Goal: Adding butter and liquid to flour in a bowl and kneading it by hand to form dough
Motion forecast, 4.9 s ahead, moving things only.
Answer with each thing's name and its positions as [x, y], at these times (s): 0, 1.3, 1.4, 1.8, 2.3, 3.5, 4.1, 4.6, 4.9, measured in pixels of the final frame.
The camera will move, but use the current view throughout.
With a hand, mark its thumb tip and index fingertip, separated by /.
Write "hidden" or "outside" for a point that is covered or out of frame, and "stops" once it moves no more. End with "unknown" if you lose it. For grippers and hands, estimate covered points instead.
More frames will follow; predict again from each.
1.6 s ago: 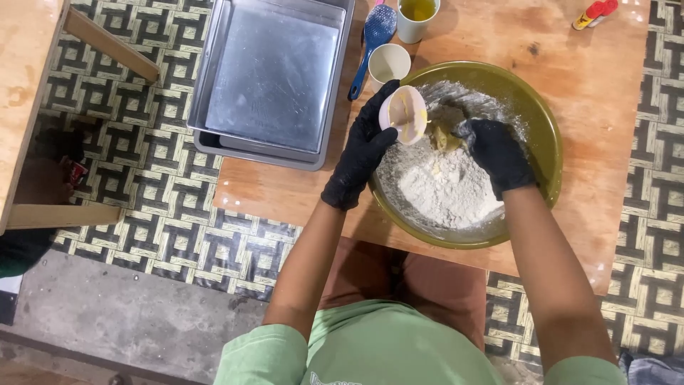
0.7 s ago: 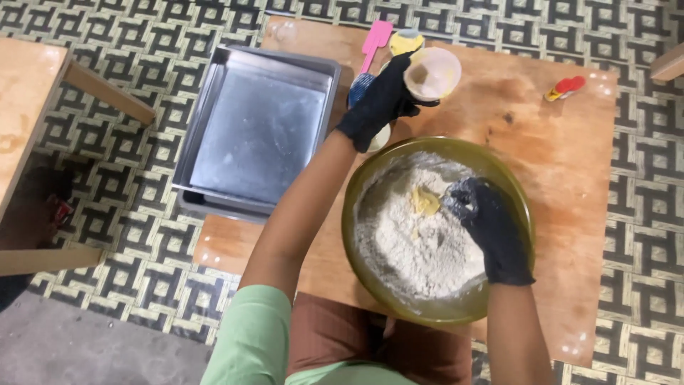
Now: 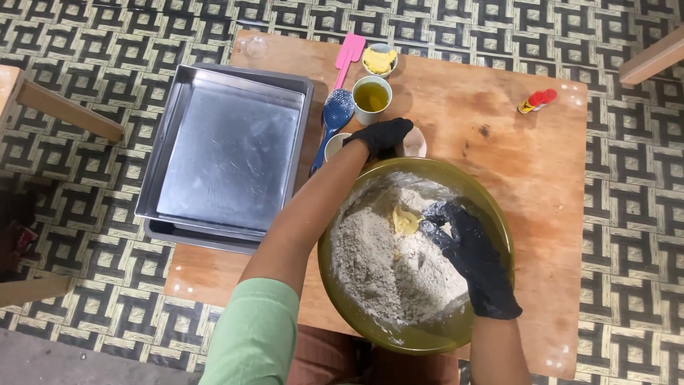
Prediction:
light blue cup of butter: [379, 60] [379, 60] [379, 60] [380, 55] [368, 42] [381, 221] [390, 239] [394, 238] [397, 235]
left hand: [412, 128]/[411, 124] [365, 87]/[356, 23] [376, 80]/[361, 22] [379, 52]/[375, 18] [377, 63]/[352, 2] [406, 240]/[349, 171] [415, 254]/[380, 191] [412, 255]/[383, 193] [413, 256]/[380, 184]
right hand: [438, 233]/[451, 204] [451, 228]/[452, 209] [452, 225]/[453, 207] [457, 181]/[451, 168] [463, 209]/[458, 197] [435, 229]/[445, 209] [404, 253]/[403, 226] [405, 256]/[407, 223] [398, 260]/[395, 229]

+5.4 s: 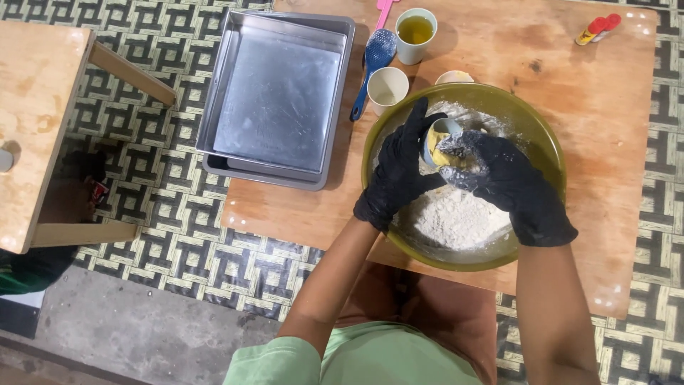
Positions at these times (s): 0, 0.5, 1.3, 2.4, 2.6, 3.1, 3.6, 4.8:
light blue cup of butter: [440, 144] [432, 143] [429, 136] [415, 131] [429, 136] [436, 148] [438, 154] [420, 130]
left hand: [457, 176]/[423, 99] [454, 181]/[430, 110] [444, 158]/[423, 111] [437, 144]/[399, 99] [452, 150]/[421, 102] [456, 174]/[443, 117] [460, 175]/[447, 121] [440, 148]/[408, 104]
right hand: [445, 156]/[442, 138] [436, 166]/[436, 142] [473, 158]/[468, 131] [442, 197]/[444, 179] [461, 165]/[462, 148] [432, 163]/[439, 135] [431, 176]/[443, 144] [484, 163]/[481, 146]

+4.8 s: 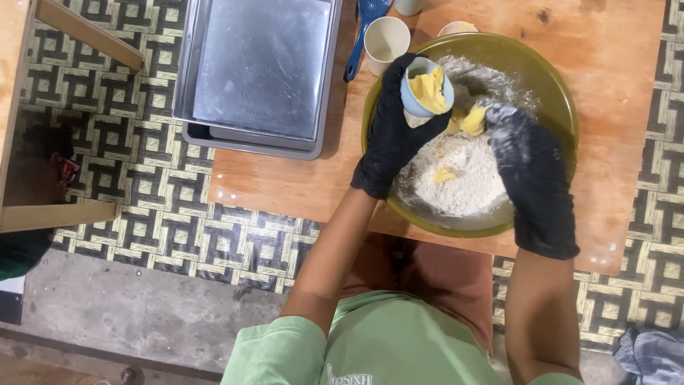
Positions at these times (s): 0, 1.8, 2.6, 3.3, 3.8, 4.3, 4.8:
light blue cup of butter: [426, 92] [424, 103] [421, 99] [447, 111] [443, 110] [419, 99] [414, 92]
left hand: [448, 112]/[415, 61] [448, 122]/[401, 76] [445, 114]/[394, 71] [442, 123]/[397, 74] [449, 125]/[404, 71] [444, 120]/[399, 72] [442, 113]/[393, 70]
right hand: [495, 127]/[491, 108] [453, 166]/[471, 149] [530, 132]/[529, 105] [501, 115]/[500, 94] unknown

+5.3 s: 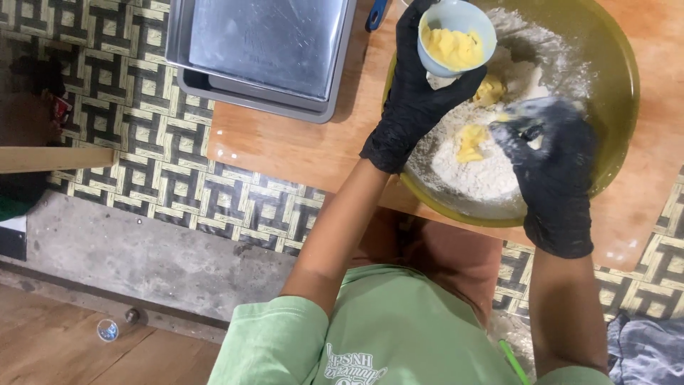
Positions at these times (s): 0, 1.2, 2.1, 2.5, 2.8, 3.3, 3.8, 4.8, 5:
light blue cup of butter: [455, 40] [485, 80] [490, 77] [489, 76] [475, 53] [449, 38] [412, 25] [378, 69] [372, 60]
left hand: [481, 70]/[431, 3] [505, 106]/[505, 31] [504, 112]/[503, 34] [503, 114]/[501, 33] [495, 88]/[467, 14] [477, 69]/[433, 7] [446, 54]/outside [364, 67]/[372, 20] [378, 104]/[359, 20]
right hand: [500, 123]/[521, 111] [529, 83]/[523, 58] [522, 99]/[500, 72] [530, 111]/[525, 63] [568, 111]/[572, 67] [491, 120]/[492, 98] [499, 124]/[503, 120] [518, 131]/[520, 111] [517, 133]/[519, 112]

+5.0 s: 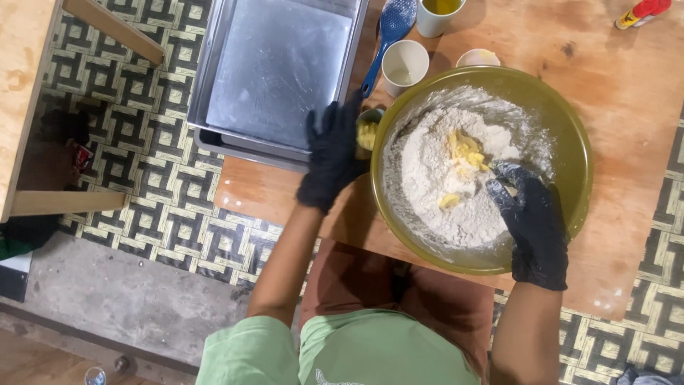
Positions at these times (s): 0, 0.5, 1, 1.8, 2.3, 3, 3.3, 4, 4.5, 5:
mint green cup of oil: [439, 13] [439, 13] [432, 7] outside [387, 100] [451, 173] [463, 174] [415, 137] [411, 123] [468, 102]
left hand: [373, 160]/[355, 95] [409, 29]/outside [437, 35]/outside outside [391, 154]/[379, 65] [444, 212]/[456, 139] [451, 210]/[473, 136] [397, 160]/[416, 102] [399, 149]/[408, 88] [446, 124]/[468, 60]
right hand: [495, 186]/[496, 169] [495, 178]/[502, 159] [529, 164]/[510, 159] [510, 164]/[521, 141] [524, 161]/[540, 146] [536, 154]/[548, 143] [550, 153]/[563, 140] [553, 164]/[561, 145] stops

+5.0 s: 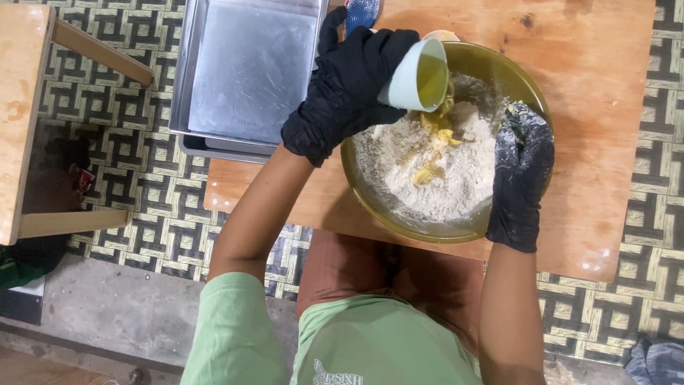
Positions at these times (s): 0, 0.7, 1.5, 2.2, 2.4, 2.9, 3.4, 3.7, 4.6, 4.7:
mint green cup of oil: [418, 76] [413, 103] outside outside outside [397, 8] stops
left hand: [404, 102]/[410, 36] [409, 147]/[408, 68] outside [396, 34]/outside [389, 29]/outside [301, 66]/[274, 14] [371, 202]/[358, 181] stops
right hand: [510, 128]/[515, 109] [512, 127]/[517, 108] [510, 120]/[517, 100] [511, 113]/[516, 96] [511, 117]/[516, 100] [479, 140]/[489, 116] [436, 139]/[435, 117] [458, 141]/[449, 124] [443, 170]/[438, 133] [439, 161]/[432, 133]

